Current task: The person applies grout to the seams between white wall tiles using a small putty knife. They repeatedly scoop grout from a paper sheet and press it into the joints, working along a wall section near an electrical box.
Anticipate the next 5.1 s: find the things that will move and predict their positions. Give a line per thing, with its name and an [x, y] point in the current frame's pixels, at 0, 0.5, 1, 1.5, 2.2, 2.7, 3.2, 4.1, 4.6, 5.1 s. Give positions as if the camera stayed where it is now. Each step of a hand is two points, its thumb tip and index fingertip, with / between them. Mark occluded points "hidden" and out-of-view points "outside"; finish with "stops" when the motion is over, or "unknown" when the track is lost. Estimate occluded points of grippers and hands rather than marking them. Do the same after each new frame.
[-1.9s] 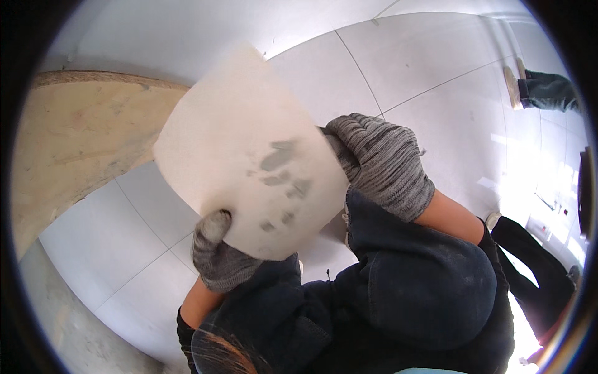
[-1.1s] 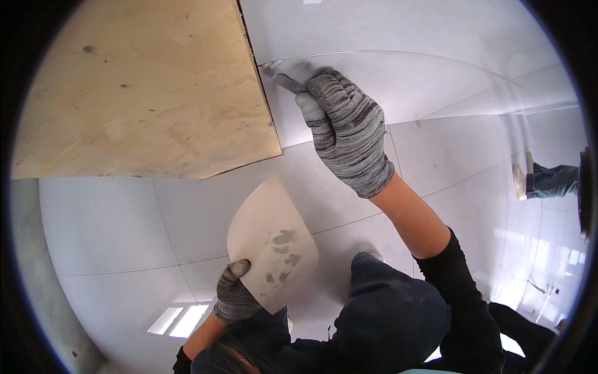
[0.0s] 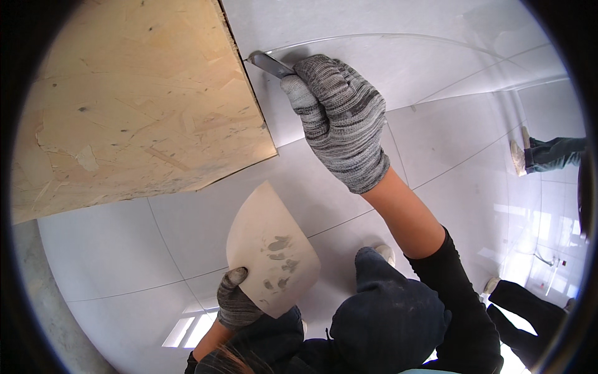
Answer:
small metal putty knife: [279, 70] [283, 72] [275, 71] [273, 70] [269, 72] [263, 73] [263, 70] [293, 62] [325, 56] [387, 46]
right hand: [281, 88]/[289, 70] [280, 86]/[295, 74] [276, 95]/[284, 71] [274, 95]/[282, 69] [272, 96]/[280, 75] [268, 99]/[275, 70] [266, 85]/[273, 66] [290, 91]/[295, 61] [325, 69]/[329, 62] [388, 55]/[388, 59]

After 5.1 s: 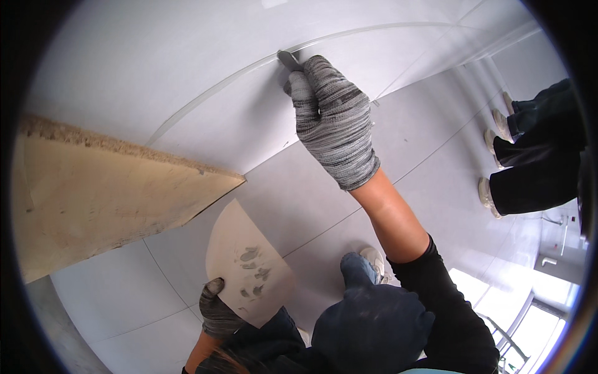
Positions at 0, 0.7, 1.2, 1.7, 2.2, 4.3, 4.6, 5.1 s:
grout-smeared paper sheet: [247, 264] [283, 224] [315, 200] [329, 210] [313, 216] [308, 223] [313, 223] [311, 215]
small metal putty knife: [292, 64] [401, 108] [357, 197] [362, 215] [395, 196] [390, 193] [343, 206] [361, 202]
left hand: [218, 286]/[241, 252] [246, 242]/[273, 215] [278, 217]/[304, 200] [291, 219]/[316, 203] [274, 238]/[302, 208] [285, 247]/[318, 203] [284, 252]/[316, 211] [275, 250]/[303, 208]
right hand: [293, 73]/[299, 75] [409, 125]/[401, 130] [362, 201]/[364, 204] [367, 217]/[372, 222] [408, 198]/[396, 205] [385, 202]/[384, 185] [371, 213]/[359, 195] [377, 204]/[372, 174]

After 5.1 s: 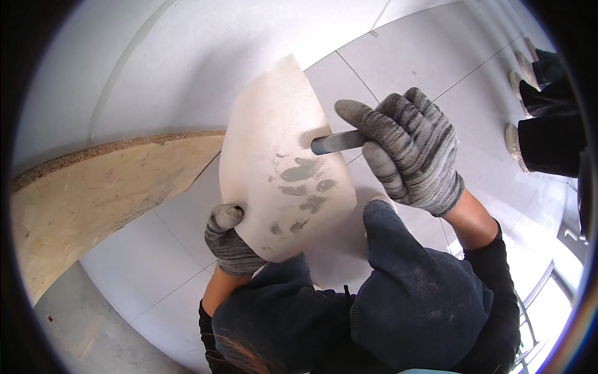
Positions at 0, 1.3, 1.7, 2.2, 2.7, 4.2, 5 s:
grout-smeared paper sheet: [285, 162] [280, 172] [279, 168] [277, 163] [290, 163] [268, 179] [226, 191]
small metal putty knife: [344, 141] [332, 139] [341, 133] [340, 183] [337, 165] [359, 85] outside
left hand: [232, 210]/[283, 154] [224, 209]/[268, 158] [220, 216]/[260, 164] [221, 170]/[260, 144] [231, 175]/[274, 149] [227, 189]/[268, 166] [187, 209]/[219, 190]
right hand: [366, 143]/[355, 104] [351, 145]/[339, 112] [365, 144]/[348, 116] [341, 188]/[348, 171] [348, 169]/[347, 160] [358, 101]/[353, 96] outside

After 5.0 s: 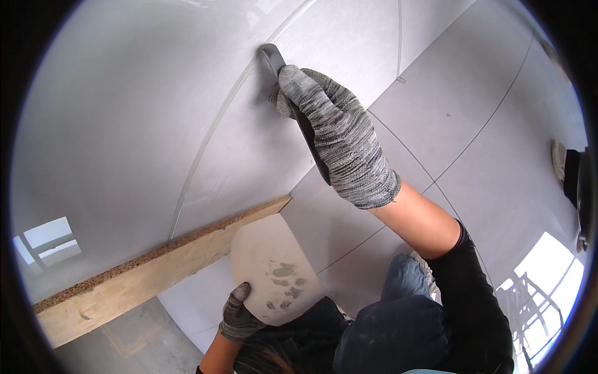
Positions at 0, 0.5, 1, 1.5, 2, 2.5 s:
small metal putty knife: [295, 110] [297, 108] [292, 114] [291, 121] [292, 117] [291, 123]
right hand: [292, 71]/[271, 101] [288, 74]/[270, 96] [280, 91]/[266, 100] [278, 85]/[271, 112] [281, 74]/[271, 110] [277, 109]/[266, 93]

